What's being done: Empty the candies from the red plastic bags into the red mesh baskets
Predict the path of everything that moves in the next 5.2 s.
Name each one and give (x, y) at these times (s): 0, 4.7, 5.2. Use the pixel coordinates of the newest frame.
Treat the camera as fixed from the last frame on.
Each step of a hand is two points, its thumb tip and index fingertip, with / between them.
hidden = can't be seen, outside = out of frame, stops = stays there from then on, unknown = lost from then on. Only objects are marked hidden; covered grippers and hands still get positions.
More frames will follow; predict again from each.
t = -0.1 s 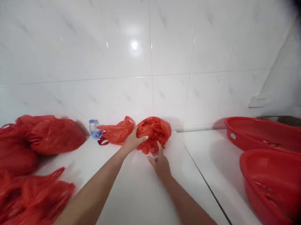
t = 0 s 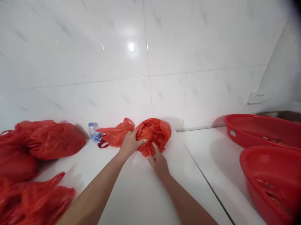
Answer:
red plastic bag: hidden (137, 191) (143, 186)
left hand: (145, 139)/(139, 129) (140, 213)/(133, 206) (122, 189)/(116, 195)

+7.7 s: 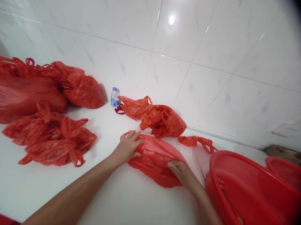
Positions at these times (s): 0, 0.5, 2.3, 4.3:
red plastic bag: (156, 160) (158, 157) (159, 153) (158, 157)
handful of wrapped candies: (225, 191) (225, 191) (235, 176) (154, 158)
left hand: (141, 154)/(146, 143) (139, 150)/(137, 138) (140, 145)/(139, 138) (135, 144)/(131, 132)
right hand: (167, 165)/(164, 167) (177, 151)/(175, 154) (236, 176)/(225, 158) (180, 166)/(181, 164)

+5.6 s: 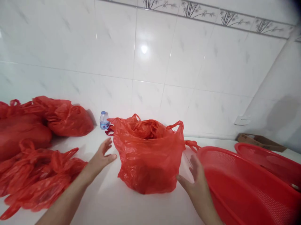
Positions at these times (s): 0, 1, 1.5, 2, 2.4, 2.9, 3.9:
red plastic bag: (150, 161) (146, 159) (152, 171) (150, 175) (152, 177) (153, 184) (154, 184)
left hand: (118, 152)/(111, 137) (140, 152)/(139, 150) (146, 158)/(146, 157) (141, 152)/(143, 150) (139, 154)/(139, 157) unknown
right hand: (179, 172)/(195, 155) (156, 156)/(154, 152) (160, 151)/(157, 149) (155, 155)/(151, 157) (158, 151)/(159, 158) (152, 155)/(145, 153) (157, 152)/(151, 158)

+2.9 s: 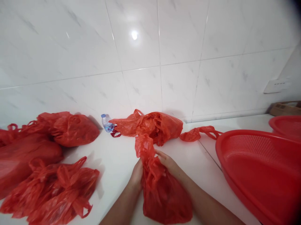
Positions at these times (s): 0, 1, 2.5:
right hand: (158, 157)/(151, 153) (164, 150)/(159, 159) (156, 170)/(154, 158)

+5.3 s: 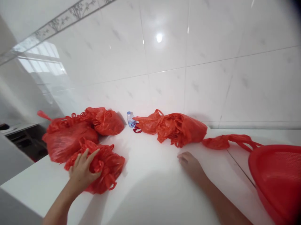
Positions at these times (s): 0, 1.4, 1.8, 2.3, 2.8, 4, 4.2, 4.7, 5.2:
red plastic bag: (228, 142) (193, 167) (168, 157) (165, 159) (159, 145) (166, 153) (168, 151) (170, 154) (169, 156)
left hand: (100, 164)/(99, 151) (176, 166)/(174, 155) (154, 148)/(153, 151) (161, 153)/(160, 152) (154, 150)/(151, 145) (146, 145)/(144, 145) (149, 147)/(146, 145) (153, 152)/(151, 145) (144, 143)/(145, 141)
right hand: (182, 159)/(178, 159) (168, 180)/(164, 179) (168, 183)/(167, 183) (164, 186)/(164, 186) (172, 167)/(172, 169) (196, 155)/(194, 155) (203, 150)/(201, 149) (189, 162)/(182, 159) (187, 166)/(188, 161)

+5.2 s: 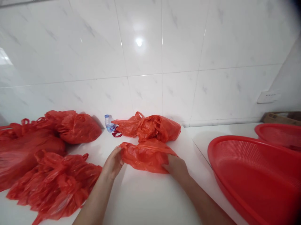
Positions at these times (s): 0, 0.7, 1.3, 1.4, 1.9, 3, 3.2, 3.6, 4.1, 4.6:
red plastic bag: (148, 157) (154, 166) (154, 166) (153, 166) stops
red mesh basket: (280, 135) (280, 135) (280, 135) (280, 135) (280, 135) (280, 135) (280, 135) (229, 131) (233, 128) (223, 132)
left hand: (123, 148)/(124, 145) (137, 164)/(141, 147) (142, 175)/(145, 156) (140, 173)/(142, 155) (137, 171)/(142, 155) (158, 183)/(164, 185) unknown
right hand: (165, 164)/(166, 159) (165, 169)/(162, 169) (160, 164)/(161, 153) (163, 163)/(164, 155) (173, 161)/(165, 159) (166, 165)/(165, 165) (177, 155)/(174, 151) (222, 149)/(231, 138) (228, 147)/(230, 137) (229, 157)/(230, 147)

